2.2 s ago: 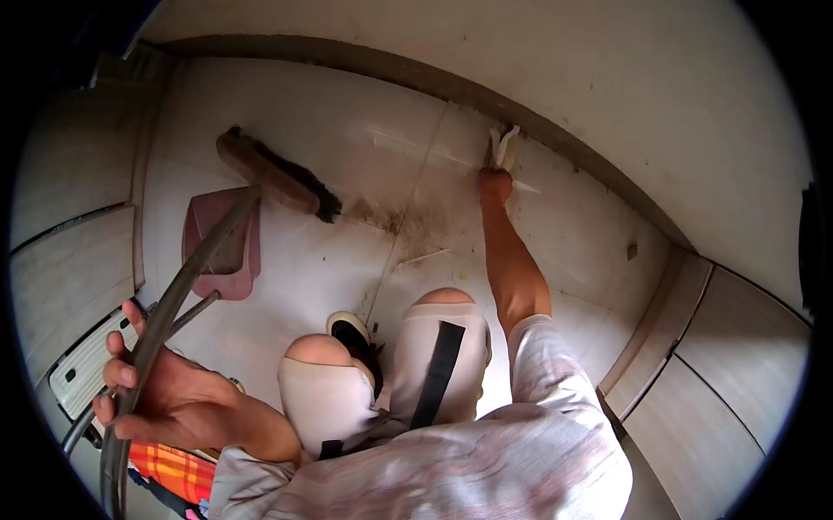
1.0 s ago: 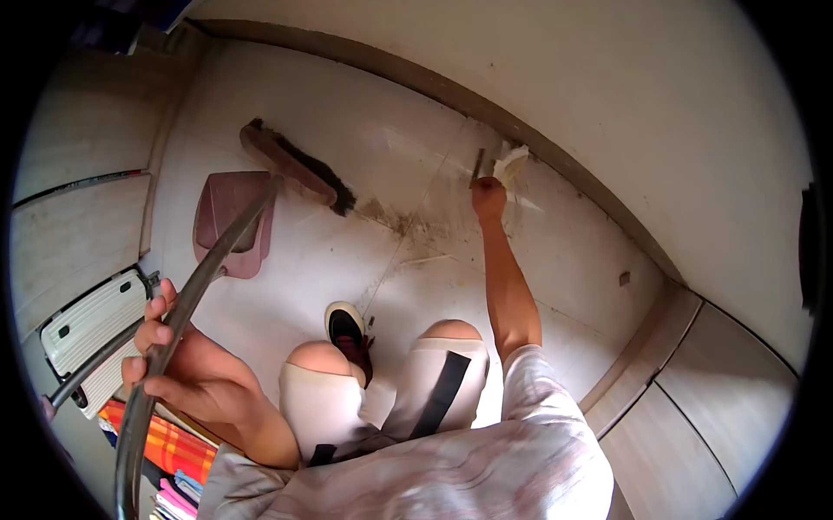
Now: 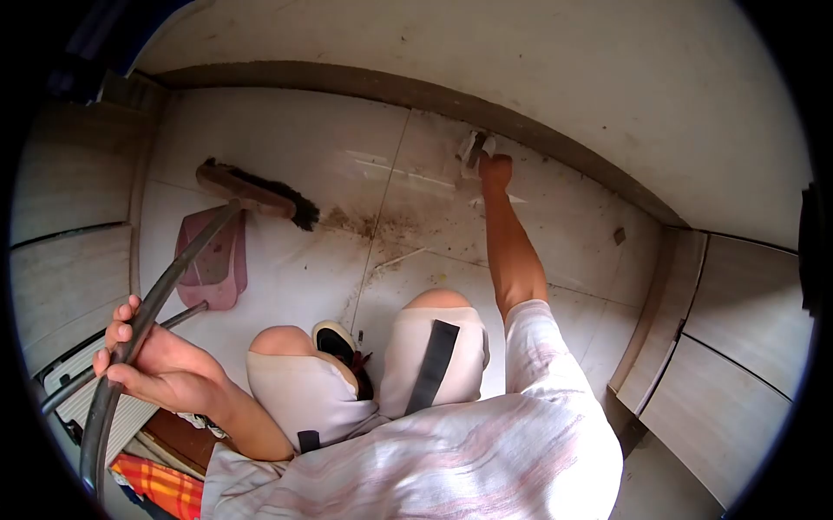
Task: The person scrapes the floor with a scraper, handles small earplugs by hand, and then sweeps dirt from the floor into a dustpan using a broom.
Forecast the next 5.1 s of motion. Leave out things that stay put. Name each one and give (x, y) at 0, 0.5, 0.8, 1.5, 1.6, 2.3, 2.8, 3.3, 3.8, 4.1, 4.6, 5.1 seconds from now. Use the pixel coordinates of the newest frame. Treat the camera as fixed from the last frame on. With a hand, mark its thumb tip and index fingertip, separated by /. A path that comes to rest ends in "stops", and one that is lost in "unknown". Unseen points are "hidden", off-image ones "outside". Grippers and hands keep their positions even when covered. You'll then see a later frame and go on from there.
pink broom with metal handle: (182, 263) (191, 250) (194, 241) (194, 241) (195, 242) (187, 250) (184, 255) (177, 262) stops
crumpled white tissue: (474, 151) (468, 148) (467, 143) (451, 164) (449, 165) (452, 168) (446, 188) (419, 196) (423, 186) (426, 181) (416, 193) (416, 193)
thin metal scraper strip: (476, 148) (474, 143) (469, 138) (452, 159) (451, 160) (447, 169) (443, 172) (420, 173) (436, 155) (391, 152) stops
left hand: (113, 380)/(106, 350) (117, 378)/(112, 345) (116, 377)/(111, 345) (118, 381)/(111, 352) (121, 382)/(112, 352) (121, 382)/(114, 353) (123, 386)/(116, 354) (125, 390)/(116, 356) (126, 389)/(117, 358) (127, 389)/(119, 358) stops
right hand: (477, 155)/(487, 162) (467, 145)/(478, 156) (469, 133)/(477, 142) (456, 171)/(461, 163) (454, 168)/(460, 164) (450, 180)/(456, 170) (450, 183)/(454, 176) (419, 173)/(422, 173) (434, 137)/(438, 135) (426, 191)/(438, 186) (462, 185)/(471, 177) (396, 163)/(408, 158)

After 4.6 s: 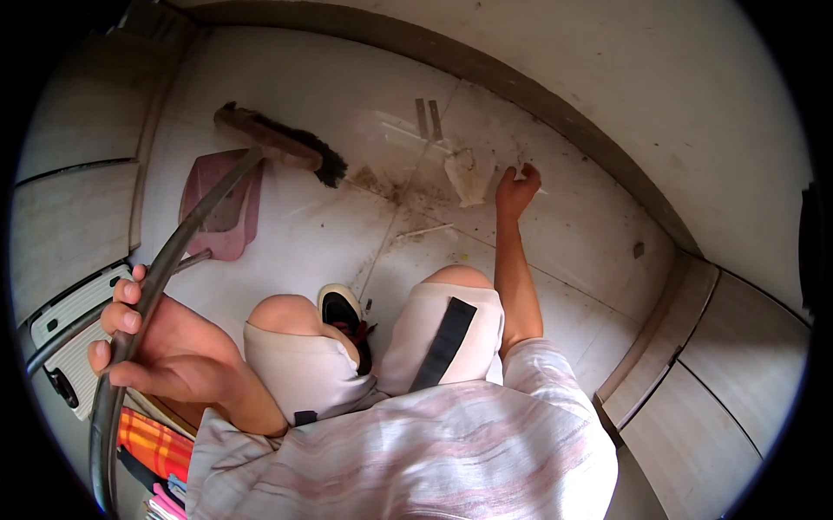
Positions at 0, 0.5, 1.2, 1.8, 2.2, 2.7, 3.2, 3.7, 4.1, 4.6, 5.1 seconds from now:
pink broom with metal handle: (193, 224) (189, 221) (179, 220) (171, 219) (172, 219) (140, 205) hidden hidden hidden hidden hidden
thin metal scraper strip: (435, 120) (435, 120) (425, 116) (415, 117) (405, 118) (401, 112) hidden hidden hidden hidden hidden
thin metal scraper strip: (422, 118) (422, 118) (421, 116) (415, 117) (405, 118) (400, 111) hidden hidden hidden hidden hidden
right hand: (504, 167)/(514, 160) (436, 130)/(449, 127) (424, 131)/(435, 128) (421, 134)/(433, 129) (423, 128)/(425, 124) (420, 122)/(422, 121) unknown

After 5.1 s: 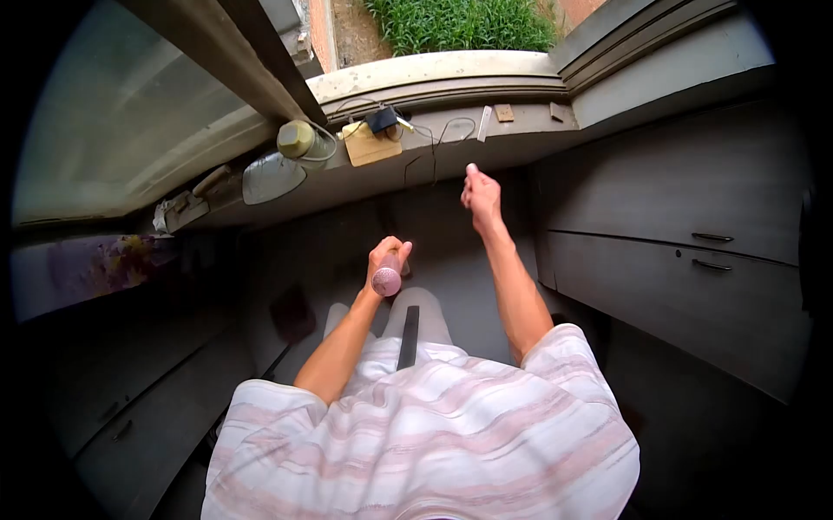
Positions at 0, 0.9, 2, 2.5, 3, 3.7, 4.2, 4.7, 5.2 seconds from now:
pink broom with metal handle: (391, 263) (345, 310) (336, 301) (399, 318) (346, 331) (381, 340) (335, 339) (350, 342) (337, 332)
pink long-handled dustpan: (292, 315) (292, 315) (292, 315) (305, 420) (314, 436) (314, 445) (321, 442) (322, 448) (314, 428)
left hand: (407, 248)/(400, 254) (321, 373)/(303, 364) (266, 414)/(266, 414) (302, 466)/(304, 467) (324, 483)/(326, 483) (325, 473)/(324, 472) (323, 477)/(321, 476) (328, 470)/(324, 468) (330, 449)/(325, 447)
right hand: (471, 168)/(466, 186) (316, 381)/(318, 383) (333, 370)/(341, 378) (413, 388)/(417, 386) (374, 411)/(378, 408) (392, 418)/(395, 415) (357, 421)/(360, 413) (354, 426)/(359, 419) (339, 432)/(336, 423)

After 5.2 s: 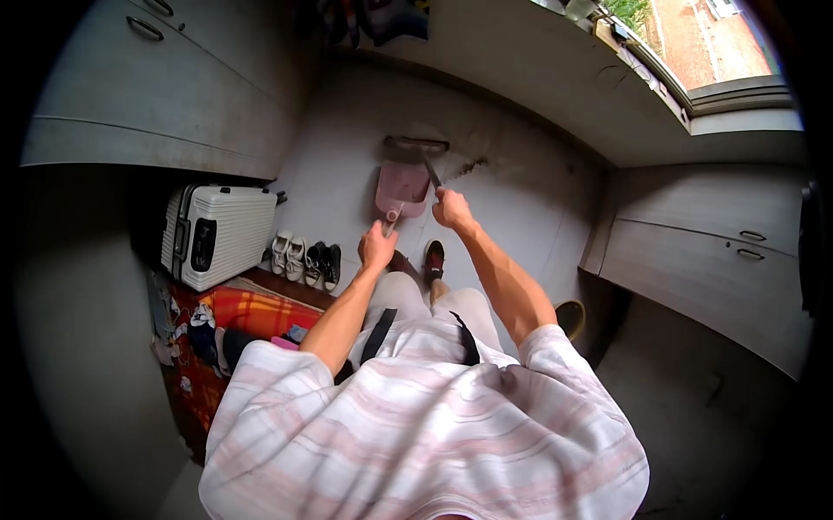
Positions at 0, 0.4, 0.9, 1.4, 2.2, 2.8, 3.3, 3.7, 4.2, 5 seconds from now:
pink broom with metal handle: (428, 166) (414, 173) (406, 178) (406, 175) (376, 186) stops
pink long-handled dustpan: (402, 188) (393, 186) (381, 188) (380, 184) (397, 194) stops
left hand: (395, 233)/(383, 230) (398, 229)/(387, 224) (395, 225)/(380, 210) (394, 220)/(374, 190) (502, 233)/(484, 190) (552, 169)/(535, 142) (494, 163)/(491, 158) (490, 164)/(487, 162) (498, 156)/(496, 155) (525, 162)/(527, 161)
right hand: (440, 204)/(438, 196) (400, 207)/(407, 194) (382, 221)/(386, 193) (386, 221)/(396, 177) (487, 200)/(508, 173) (560, 162)/(563, 148) (520, 150)/(521, 145) (526, 148)/(526, 145) (541, 137)/(542, 135) (540, 155)/(540, 159)

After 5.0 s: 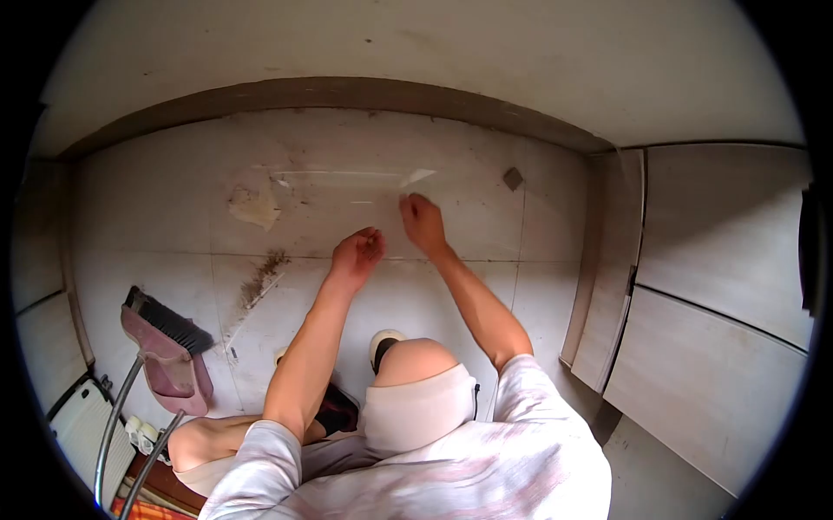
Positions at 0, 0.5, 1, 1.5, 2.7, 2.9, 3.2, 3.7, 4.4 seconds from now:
small yellow earplugs: hidden (405, 246) hidden hidden (357, 226) (352, 223) (343, 219) hidden hidden
left hand: (365, 238)/(372, 230) (406, 233)/(416, 229) (393, 216)/(400, 215) (396, 220)/(404, 211) (344, 221)/(357, 201) (346, 222)/(357, 203) (331, 216)/(345, 203) unknown
right hand: (404, 201)/(409, 209) (478, 185)/(481, 180) (491, 129)/(494, 134) (471, 147)/(464, 160) (356, 237)/(357, 223) (357, 230)/(359, 220) (377, 215)/(377, 214) unknown

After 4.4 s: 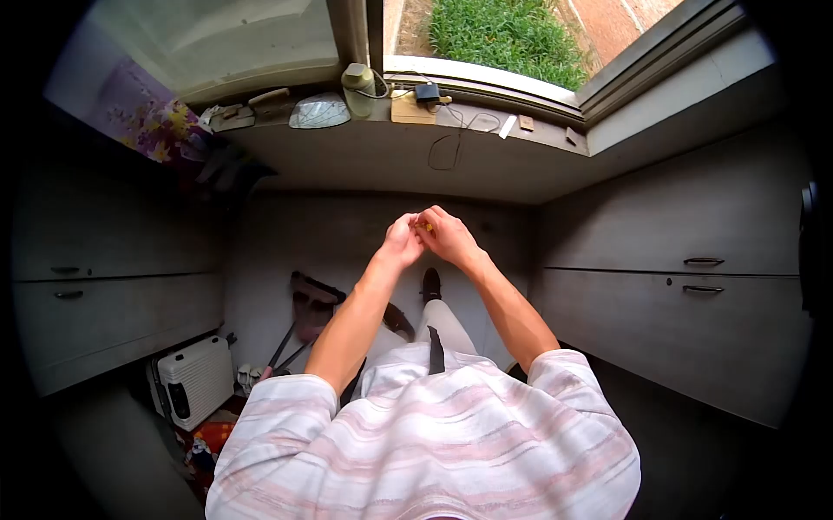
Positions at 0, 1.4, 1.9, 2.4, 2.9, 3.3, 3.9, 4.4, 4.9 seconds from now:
pink broom with metal handle: (285, 341) (285, 341) (285, 341) (285, 341) (285, 341) (285, 341) (318, 323) (281, 340) (316, 334)
pink long-handled dustpan: (312, 316) (312, 316) (312, 316) (312, 316) (312, 316) (312, 316) (262, 378) (300, 413) (315, 426)
small yellow earplugs: (427, 226) (491, 109) (491, 110) (491, 110) hidden hidden hidden hidden hidden
left hand: (416, 216)/(426, 216) (485, 113)/(483, 112) (485, 112)/(481, 112) (471, 134)/(468, 136) (332, 332)/(333, 329) (274, 417)/(250, 421) (290, 405)/(284, 399) (328, 452)/(325, 454) (352, 470)/(351, 472)
right hand: (423, 230)/(423, 224) (500, 108)/(500, 101) (505, 115)/(505, 111) (508, 137)/(506, 147) (334, 299)/(339, 300) (243, 381)/(256, 373) (289, 388)/(292, 383) (287, 397)/(282, 392) (330, 362)/(324, 364)

